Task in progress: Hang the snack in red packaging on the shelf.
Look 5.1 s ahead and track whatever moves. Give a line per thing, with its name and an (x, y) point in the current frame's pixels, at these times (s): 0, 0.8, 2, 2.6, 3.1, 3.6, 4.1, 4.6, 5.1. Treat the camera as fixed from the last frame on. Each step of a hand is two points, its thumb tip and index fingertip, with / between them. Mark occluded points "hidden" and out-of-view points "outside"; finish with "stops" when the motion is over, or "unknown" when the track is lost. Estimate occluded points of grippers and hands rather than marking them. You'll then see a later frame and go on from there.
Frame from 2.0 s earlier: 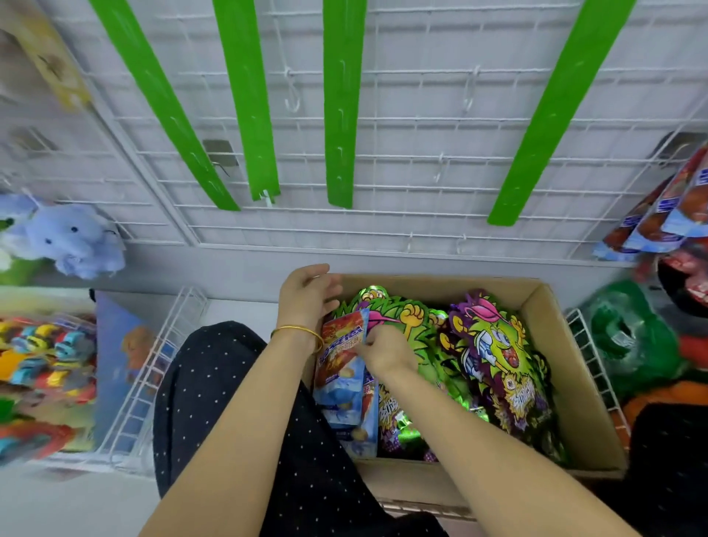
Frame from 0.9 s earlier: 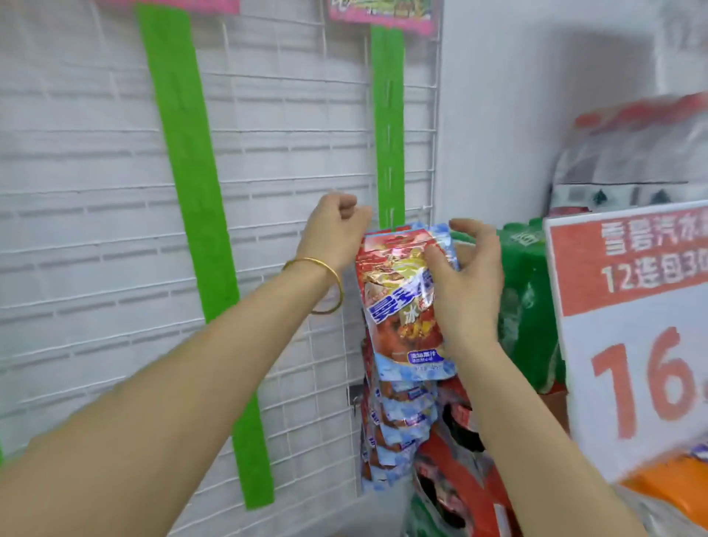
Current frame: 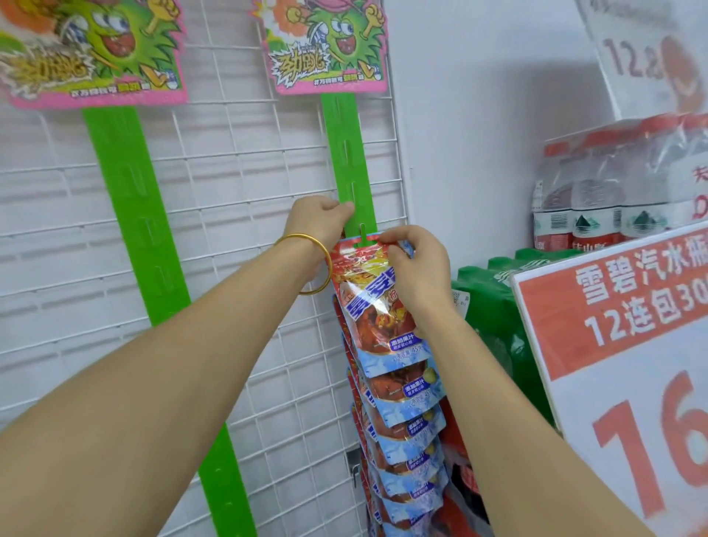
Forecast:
red and blue snack pouch: (379, 304) (398, 350) stops
red and blue snack pouch: outside outside outside (391, 340) (363, 247) (368, 262) (367, 267) (368, 268) (375, 283)
left hand: (354, 201)/(354, 216) outside outside (336, 216)/(341, 227) (298, 188)/(343, 206) (303, 188)/(350, 207) (305, 198)/(352, 215) (288, 241)/(319, 254) outside
right hand: (389, 246)/(375, 239) outside outside (416, 264)/(436, 248) (380, 191)/(374, 182) (385, 200)/(379, 196) (383, 210)/(380, 207) (392, 219)/(397, 210) outside

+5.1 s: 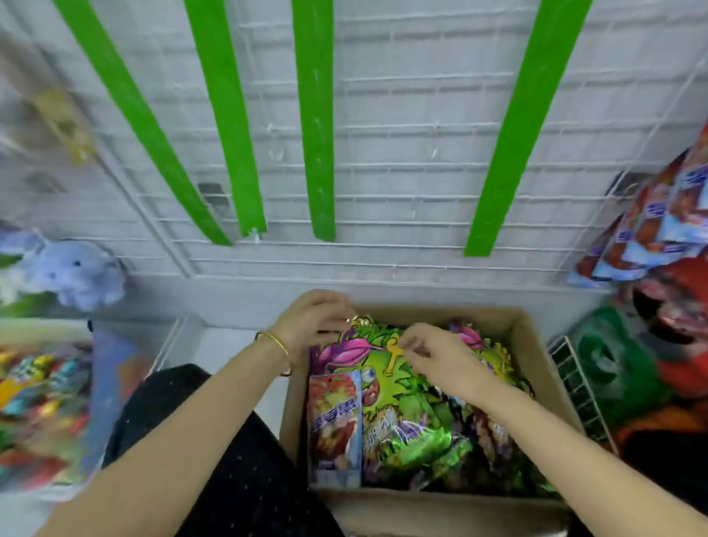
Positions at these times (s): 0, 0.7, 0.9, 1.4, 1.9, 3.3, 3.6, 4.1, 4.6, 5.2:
red and blue snack pouch: (335, 430) (362, 361) (450, 311) outside outside outside outside outside outside outside
left hand: (346, 306)/(351, 301) (355, 305)/(358, 311) (432, 270)/(437, 277) outside unknown
right hand: (407, 355)/(397, 348) (385, 332)/(393, 331) (476, 266)/(480, 263) outside unknown

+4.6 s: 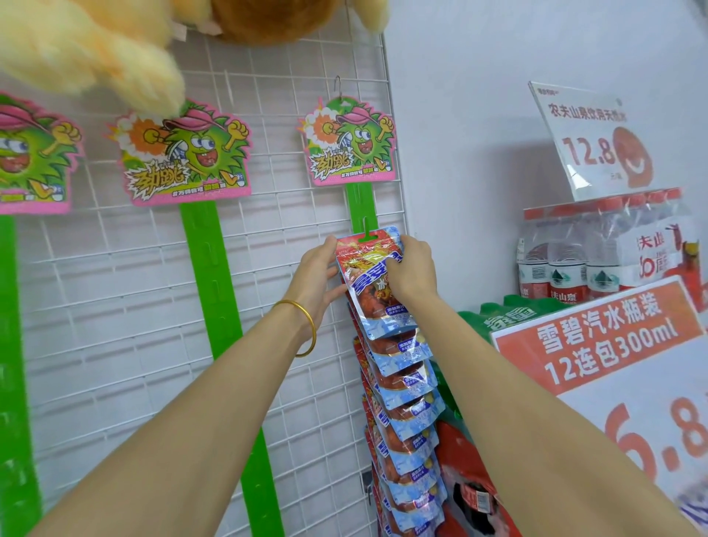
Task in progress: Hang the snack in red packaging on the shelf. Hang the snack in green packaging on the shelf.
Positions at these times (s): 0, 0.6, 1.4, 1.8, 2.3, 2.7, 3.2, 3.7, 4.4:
red and blue snack pouch: (376, 282) (374, 396) stops
left hand: (338, 236)/(351, 242) outside outside outside outside outside outside outside outside
right hand: (391, 257)/(400, 237) outside/(291, 517) outside outside outside outside outside outside outside

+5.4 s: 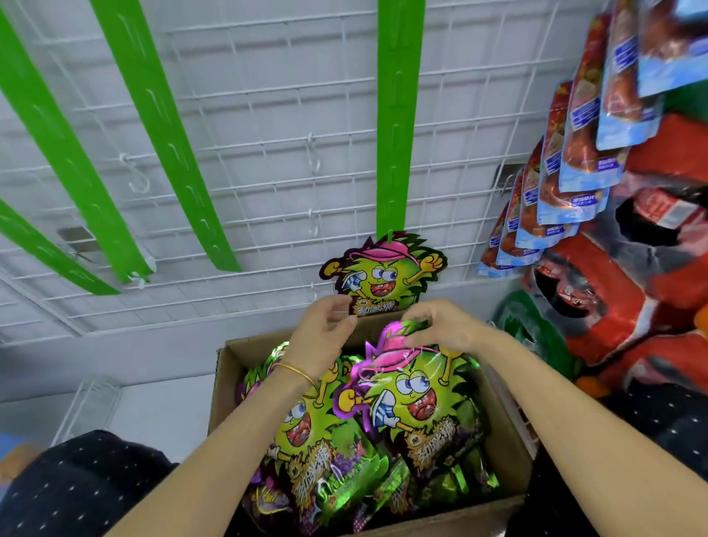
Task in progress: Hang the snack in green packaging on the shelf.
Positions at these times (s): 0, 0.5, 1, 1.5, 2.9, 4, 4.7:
green cartoon candy packet: (409, 396) (401, 241) (400, 248) (395, 258) (389, 271) stops
green cartoon candy packet: (301, 430) (301, 430) (301, 430) (301, 430) (356, 372) (407, 217) (395, 232)
left hand: (354, 314)/(353, 295) (398, 169)/(391, 173) (393, 170)/(383, 188) (392, 183)/(390, 193) (346, 321)/(338, 324) (401, 126)/(384, 156) (342, 215)/(342, 179)
right hand: (402, 345)/(398, 333) (414, 206)/(417, 203) (406, 198)/(419, 204) (404, 217)/(412, 220) (383, 315)/(376, 299) (424, 159)/(432, 168) (441, 203)/(458, 182)

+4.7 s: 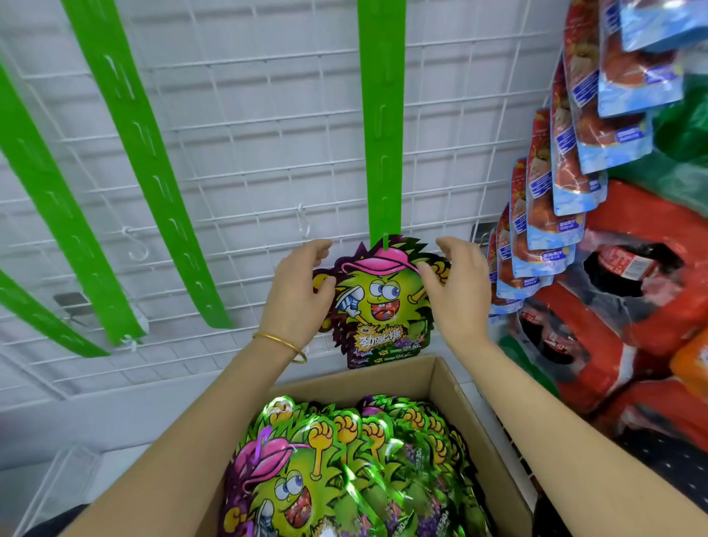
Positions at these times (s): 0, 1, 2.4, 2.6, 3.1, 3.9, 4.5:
green cartoon candy packet: (379, 295) (379, 325) (379, 325) (379, 325) hidden hidden hidden
green cartoon candy packet: (290, 493) (320, 460) (393, 258) (394, 246) (387, 267) (365, 299) (365, 299)
green cartoon candy packet: hidden hidden hidden hidden hidden (323, 494) (356, 438)
left hand: (330, 275)/(330, 242) (299, 416)/(287, 414) (389, 164)/(375, 194) (389, 164)/(369, 191) (367, 209)/(376, 184) (248, 396)/(259, 374) (331, 402)/(327, 406)
right hand: (423, 261)/(438, 241) (370, 402)/(367, 387) (413, 200)/(419, 207) (412, 184)/(422, 193) (404, 212)/(419, 217) (323, 442)/(327, 404) (369, 398)/(368, 386)

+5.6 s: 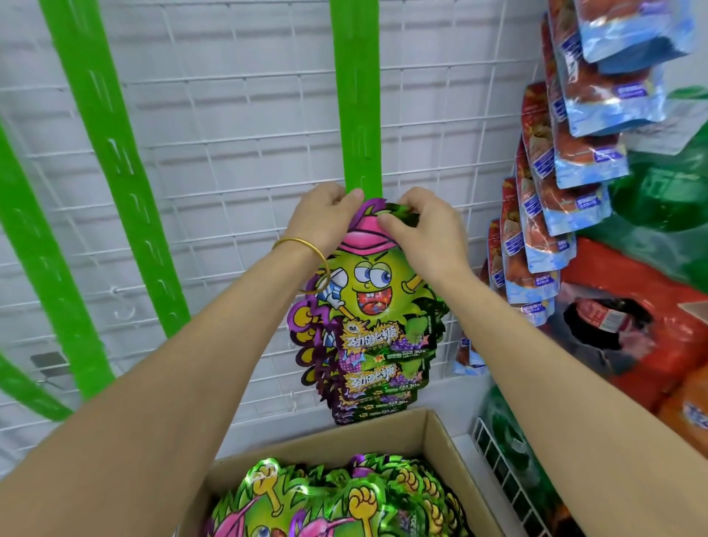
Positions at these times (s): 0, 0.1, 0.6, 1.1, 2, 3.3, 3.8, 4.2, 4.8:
green cartoon candy packet: (371, 286) (372, 292) (364, 308) (347, 356) stops
green cartoon candy packet: hidden hidden hidden outside (342, 514) (370, 257) (373, 272) stops
left hand: (361, 187)/(349, 214) (361, 185)/(351, 214) (322, 249)/(321, 213) (238, 483)/(246, 451) (324, 474)/(318, 477) (358, 145)/(351, 174) (321, 205)/(331, 172) (250, 389)/(256, 352) (244, 465)/(249, 442)
right hand: (377, 209)/(393, 215) (376, 215)/(394, 223) (378, 241)/(400, 224) (341, 513)/(349, 470) (348, 449)/(342, 426) (378, 172)/(393, 172) (377, 200)/(400, 186) (388, 382)/(386, 360) outside/(326, 476)

